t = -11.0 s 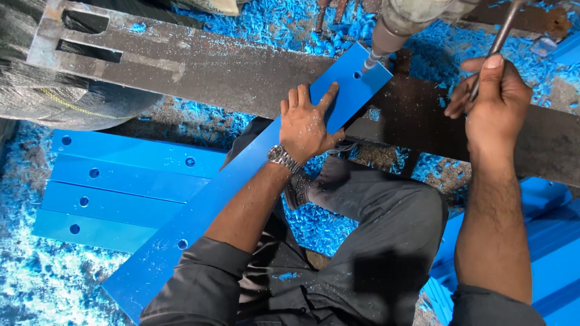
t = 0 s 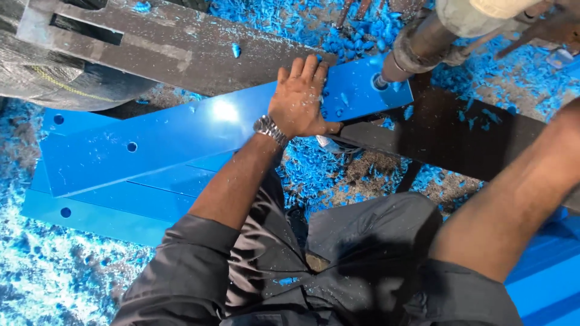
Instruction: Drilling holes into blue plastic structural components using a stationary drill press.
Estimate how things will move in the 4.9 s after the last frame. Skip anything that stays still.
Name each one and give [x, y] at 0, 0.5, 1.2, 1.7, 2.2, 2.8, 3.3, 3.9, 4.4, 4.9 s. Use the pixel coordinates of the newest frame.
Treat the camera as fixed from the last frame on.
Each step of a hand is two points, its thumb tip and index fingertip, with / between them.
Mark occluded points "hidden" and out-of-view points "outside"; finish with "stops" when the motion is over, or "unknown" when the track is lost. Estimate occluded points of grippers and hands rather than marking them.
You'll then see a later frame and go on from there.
long blue plastic strip with holes: [231, 128] [238, 131] [240, 137] [251, 135] [252, 141] [243, 154] [243, 160] [243, 174] [254, 225] [268, 225]
metal drill press feed handle: hidden hidden [533, 48] [517, 65] [515, 48] [533, 83] [543, 101] [523, 64] [474, 62] [474, 62]
left hand: [336, 129]/[323, 64] [341, 130]/[326, 65] [343, 134]/[326, 71] [343, 138]/[329, 74] [346, 134]/[329, 73] [347, 133]/[324, 78] [347, 137]/[323, 82] [348, 158]/[329, 102] [360, 246]/[364, 190] [372, 267]/[390, 208]

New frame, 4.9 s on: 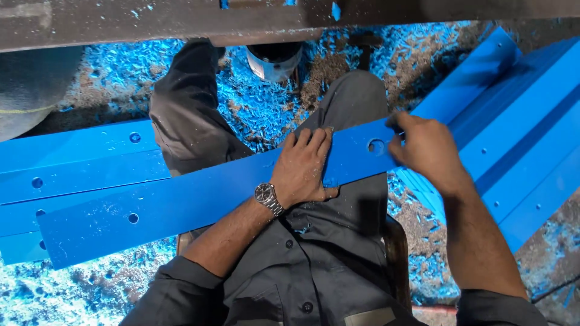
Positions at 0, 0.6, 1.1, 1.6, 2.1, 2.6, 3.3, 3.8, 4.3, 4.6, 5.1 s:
long blue plastic strip with holes: [222, 192] [225, 191] [227, 189] [222, 196] [234, 201] [209, 207] [290, 191] [277, 160] [267, 156] [259, 159] [184, 157]
left hand: [333, 193]/[328, 131] [336, 194]/[333, 135] [336, 193]/[339, 136] [334, 200]/[327, 138] [151, 213]/[133, 202] [44, 302]/[23, 305] [217, 220]/[196, 190] [183, 148]/[164, 157] [347, 79]/[336, 47] [287, 196]/[287, 131] [208, 175]/[193, 120]
right hand: [388, 145]/[395, 125] [398, 168]/[405, 153] [394, 172]/[394, 159] [397, 164]/[401, 156] [305, 173]/[313, 152] [204, 208]/[236, 180] [349, 203]/[423, 188] [359, 145]/[353, 133] [347, 144]/[335, 137] [347, 142]/[341, 126] [257, 99]/[256, 113]

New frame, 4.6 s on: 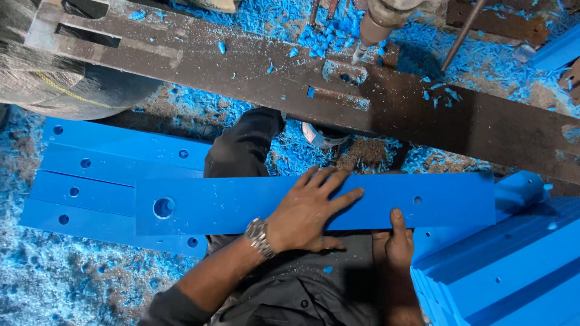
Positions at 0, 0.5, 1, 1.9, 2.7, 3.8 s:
long blue plastic strip with holes: [315, 203] [253, 180] [267, 153] [275, 140] [271, 125] [265, 112]
metal drill press feed handle: [463, 34] [463, 34] [463, 34] [478, 48] [489, 36] [484, 40]
left hand: [340, 249]/[361, 191] [272, 204]/[282, 155] [298, 168]/[301, 118] [301, 160]/[308, 108] [324, 121]/[322, 61] [316, 110]/[316, 50]
right hand: [398, 213]/[394, 196] [329, 149]/[320, 160] [476, 50]/[482, 43] [469, 58]/[454, 64] [472, 54]/[456, 62] [470, 52]/[456, 59]

